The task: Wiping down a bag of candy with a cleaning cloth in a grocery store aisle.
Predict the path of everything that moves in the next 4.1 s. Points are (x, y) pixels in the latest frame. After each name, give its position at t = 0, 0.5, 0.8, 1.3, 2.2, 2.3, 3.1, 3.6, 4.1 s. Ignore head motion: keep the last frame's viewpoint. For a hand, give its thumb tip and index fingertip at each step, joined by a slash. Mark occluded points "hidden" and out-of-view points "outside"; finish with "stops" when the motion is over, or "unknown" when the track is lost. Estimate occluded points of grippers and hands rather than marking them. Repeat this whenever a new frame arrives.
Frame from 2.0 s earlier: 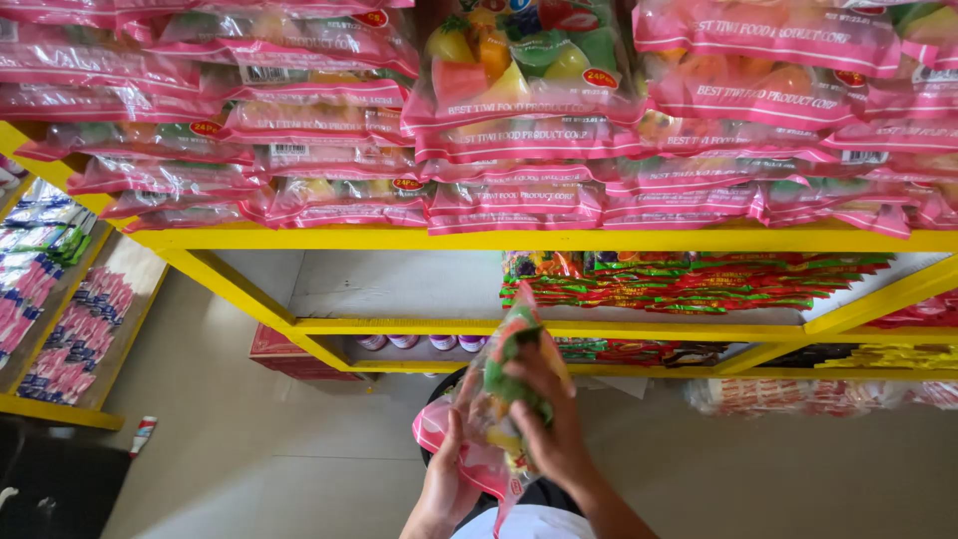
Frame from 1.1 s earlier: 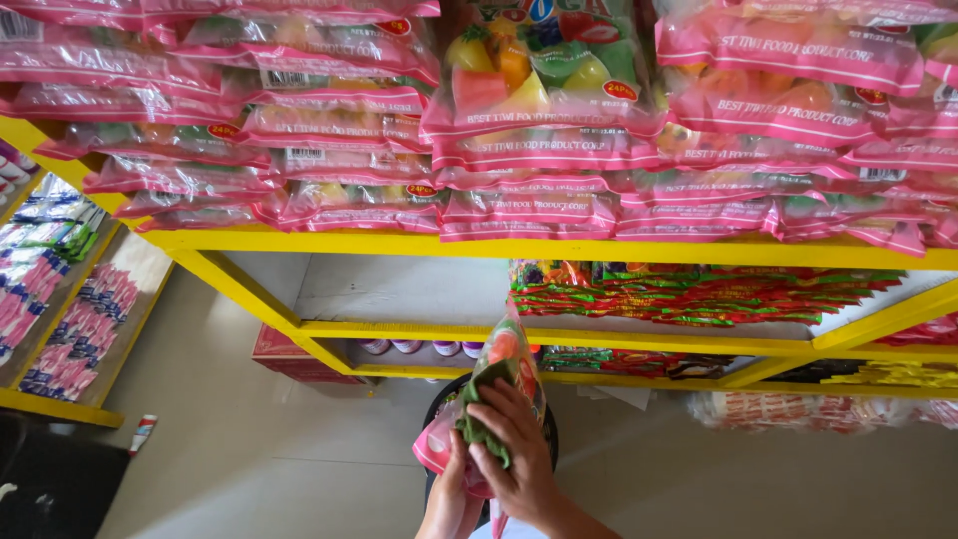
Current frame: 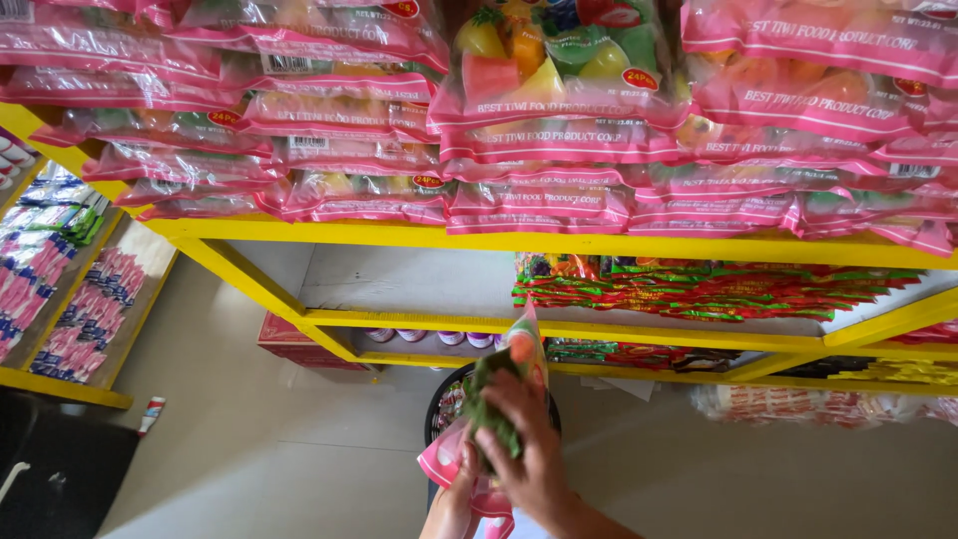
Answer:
pink and clear candy bag: (491, 422) (498, 439) (509, 456) (517, 448) (470, 466) (467, 468) (463, 484) (461, 479) (482, 482)
green cleaning cloth: (494, 404) (523, 389) (515, 412) (545, 404) (509, 422) (511, 427) (504, 456) (509, 432) (487, 464)
left hand: (466, 452)/(489, 422) (482, 455)/(506, 421) (492, 462)/(507, 443) (507, 458)/(511, 445) (466, 458)/(463, 467) (464, 462)/(463, 464) (469, 474)/(472, 461) (455, 483)/(452, 476) (469, 476)/(469, 431)
right hand: (481, 434)/(488, 395) (516, 398)/(508, 358) (502, 420)/(497, 385) (536, 399)/(535, 378) (503, 432)/(504, 392) (501, 436)/(501, 400) (497, 473)/(488, 434) (508, 442)/(497, 408) (510, 459)/(464, 451)

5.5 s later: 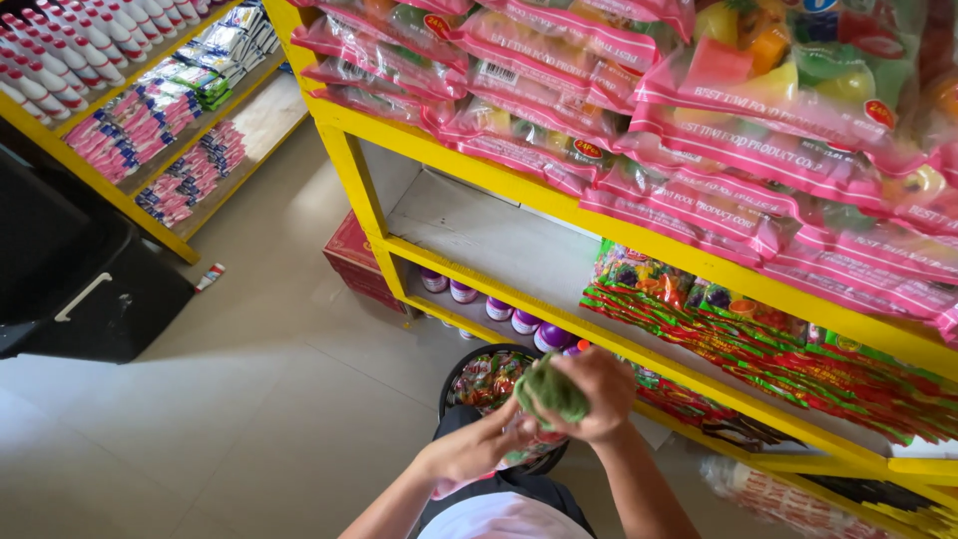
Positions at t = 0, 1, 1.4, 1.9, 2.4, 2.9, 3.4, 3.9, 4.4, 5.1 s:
pink and clear candy bag: (524, 442) (504, 388) (520, 400) (519, 403) (526, 414) (506, 385) (487, 386) (495, 384) (500, 390) (489, 377)
green cleaning cloth: (551, 392) (530, 407) (568, 360) (546, 400) (569, 374) (555, 344) (524, 366) (565, 339) (560, 350) (514, 354)
left hand: (534, 425)/(537, 380) (493, 379)/(499, 339) (502, 399)/(496, 342) (508, 406)/(502, 349) (518, 413)/(512, 359) (487, 381)/(491, 331) (473, 388)/(481, 340) (480, 397)/(495, 348) (478, 388)/(496, 344) (461, 362)/(468, 328)
right hand: (532, 391)/(555, 359) (531, 404)/(534, 365) (569, 353)/(574, 321) (532, 401)/(547, 363) (566, 378)/(559, 342) (549, 346)/(547, 312) (515, 366)/(517, 330) (557, 332)/(556, 302) (552, 346)/(549, 313) (503, 362)/(510, 325)

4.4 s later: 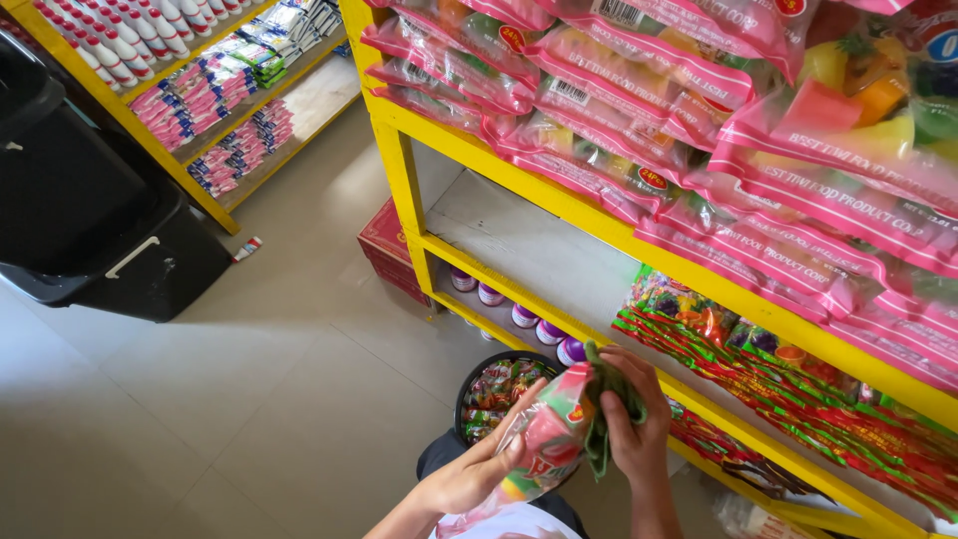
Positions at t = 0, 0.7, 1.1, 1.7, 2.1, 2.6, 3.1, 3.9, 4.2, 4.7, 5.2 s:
pink and clear candy bag: (545, 440) (529, 416) (510, 405) (526, 431) (531, 442) (517, 424) (508, 405) (468, 400) (460, 398) (447, 378) (467, 373)
green cleaning cloth: (609, 401) (559, 398) (551, 424) (571, 423) (569, 424) (568, 403) (593, 406) (490, 399) (513, 397) (509, 351) (533, 355)
left hand: (524, 439)/(543, 386) (502, 399)/(510, 359) (466, 387)/(476, 344) (488, 419)/(500, 376) (499, 437)/(511, 387) (493, 422)/(508, 368) (476, 391)/(499, 361) (439, 384)/(464, 349) (439, 388)/(464, 339) (420, 371)/(451, 324) (434, 343)/(460, 297)
right hand: (601, 395)/(601, 359) (546, 403)/(558, 366) (542, 433)/(550, 393) (563, 423)/(569, 388) (558, 424)/(566, 390) (564, 401)/(565, 365) (639, 381)/(619, 339) (497, 390)/(511, 350) (528, 376)/(541, 338) (521, 334)/(528, 301) (527, 316)/(538, 284)

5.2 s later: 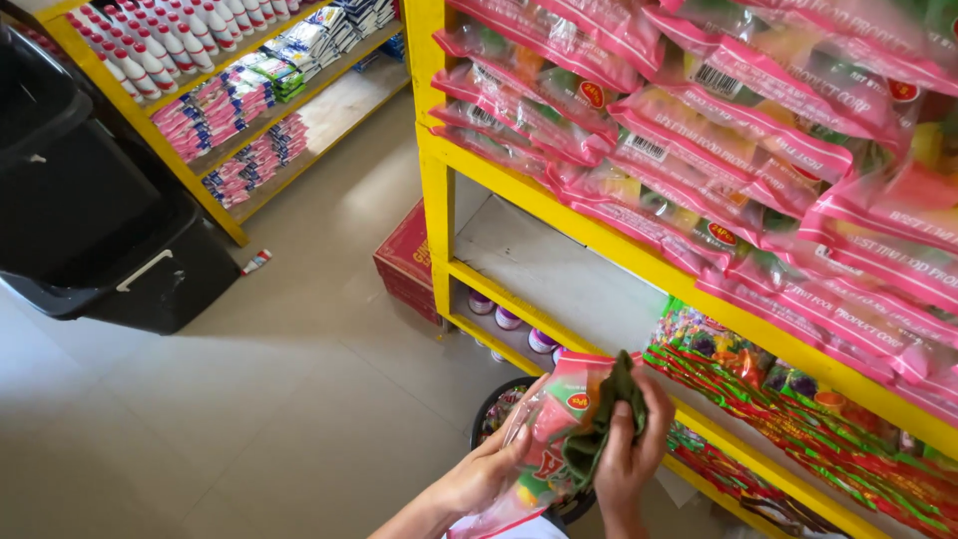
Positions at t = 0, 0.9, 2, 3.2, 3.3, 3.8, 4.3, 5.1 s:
pink and clear candy bag: (551, 443) (559, 446) (573, 452) (567, 468) (572, 469) (596, 477) (605, 479) (614, 484)
green cleaning cloth: (606, 419) (616, 429) (580, 471) (587, 472) (596, 459) (627, 478) (668, 450) (689, 463)
left hand: (520, 413)/(535, 358) (532, 440)/(548, 392) (545, 453)/(566, 410) (555, 469)/(564, 405) (556, 470)/(571, 413) (580, 474)/(591, 414) (586, 474)/(599, 417) (589, 487)/(602, 425)
right hand: (599, 378)/(610, 345) (622, 419)/(636, 387) (576, 473)/(593, 446) (586, 476)/(593, 443) (594, 458)/(606, 426) (622, 470)/(638, 437) (664, 437)/(677, 411) (713, 456)/(725, 434)

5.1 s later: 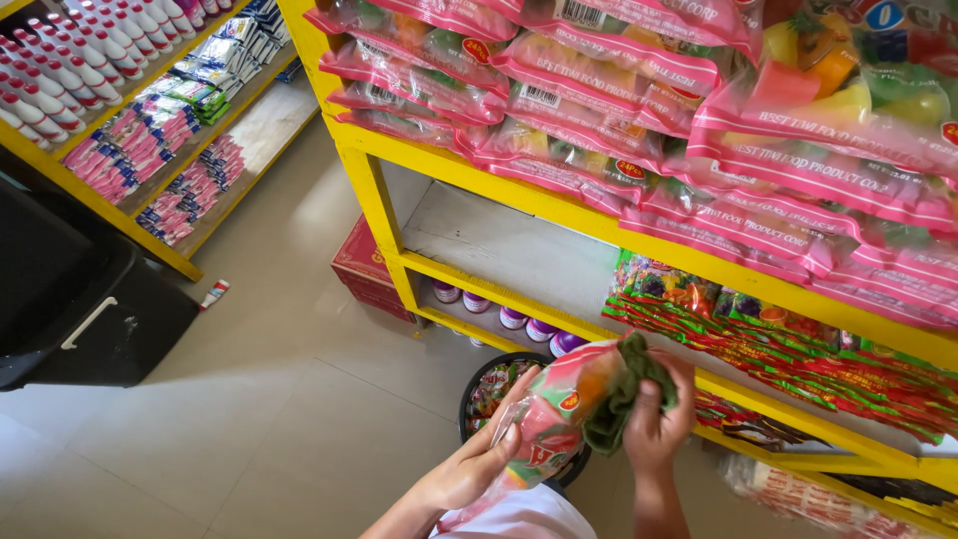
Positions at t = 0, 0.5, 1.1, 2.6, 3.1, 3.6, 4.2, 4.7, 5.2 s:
pink and clear candy bag: (548, 422) (556, 441) (535, 449) (495, 456) (496, 457) (504, 464) (520, 459) (537, 461) (571, 471)
green cleaning cloth: (624, 392) (606, 424) (586, 449) (549, 457) (551, 467) (563, 476) (582, 476) (612, 478) (644, 475)
left hand: (521, 429)/(534, 372) (539, 451)/(562, 397) (527, 465)/(547, 410) (515, 425)/(519, 419) (525, 439)/(531, 429) (540, 449)/(546, 441) (561, 450)/(567, 445) (562, 451)/(570, 441) (577, 468)/(579, 466)
right hand: (643, 381)/(654, 359) (580, 434)/(607, 363) (566, 414)/(591, 399) (524, 438)/(536, 402) (528, 447)/(536, 413) (542, 453)/(542, 423) (563, 459)/(567, 423) (592, 461)/(591, 438) (625, 437)/(636, 442)

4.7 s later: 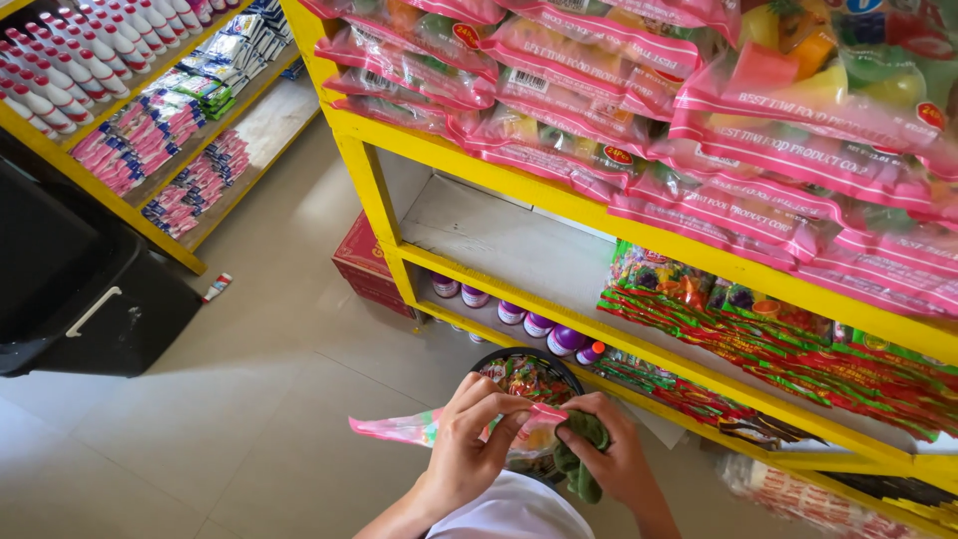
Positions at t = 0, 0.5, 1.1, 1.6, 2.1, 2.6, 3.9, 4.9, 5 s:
pink and clear candy bag: (506, 431) (531, 434) (566, 435) (552, 421) (549, 413) (566, 414) (558, 429) (535, 380) (534, 379)
green cleaning cloth: (582, 452) (611, 447) (625, 427) (575, 424) (567, 415) (627, 406) (552, 410) (567, 334) (572, 336)
left hand: (526, 418)/(532, 407) (537, 431)/(539, 430) (573, 448)/(576, 433) (552, 428)/(548, 430) (542, 423)/(539, 427) (553, 419)/(552, 421) (531, 450)/(522, 465) (513, 364)/(535, 343) (506, 362)/(534, 351)
right hand: (564, 435)/(564, 413) (594, 410)/(605, 415) (581, 409)/(604, 412) (570, 400)/(576, 381) (552, 408)/(557, 383) (624, 371)/(629, 366) (515, 400)/(534, 390) (571, 333)/(572, 301) (577, 330)/(577, 295)

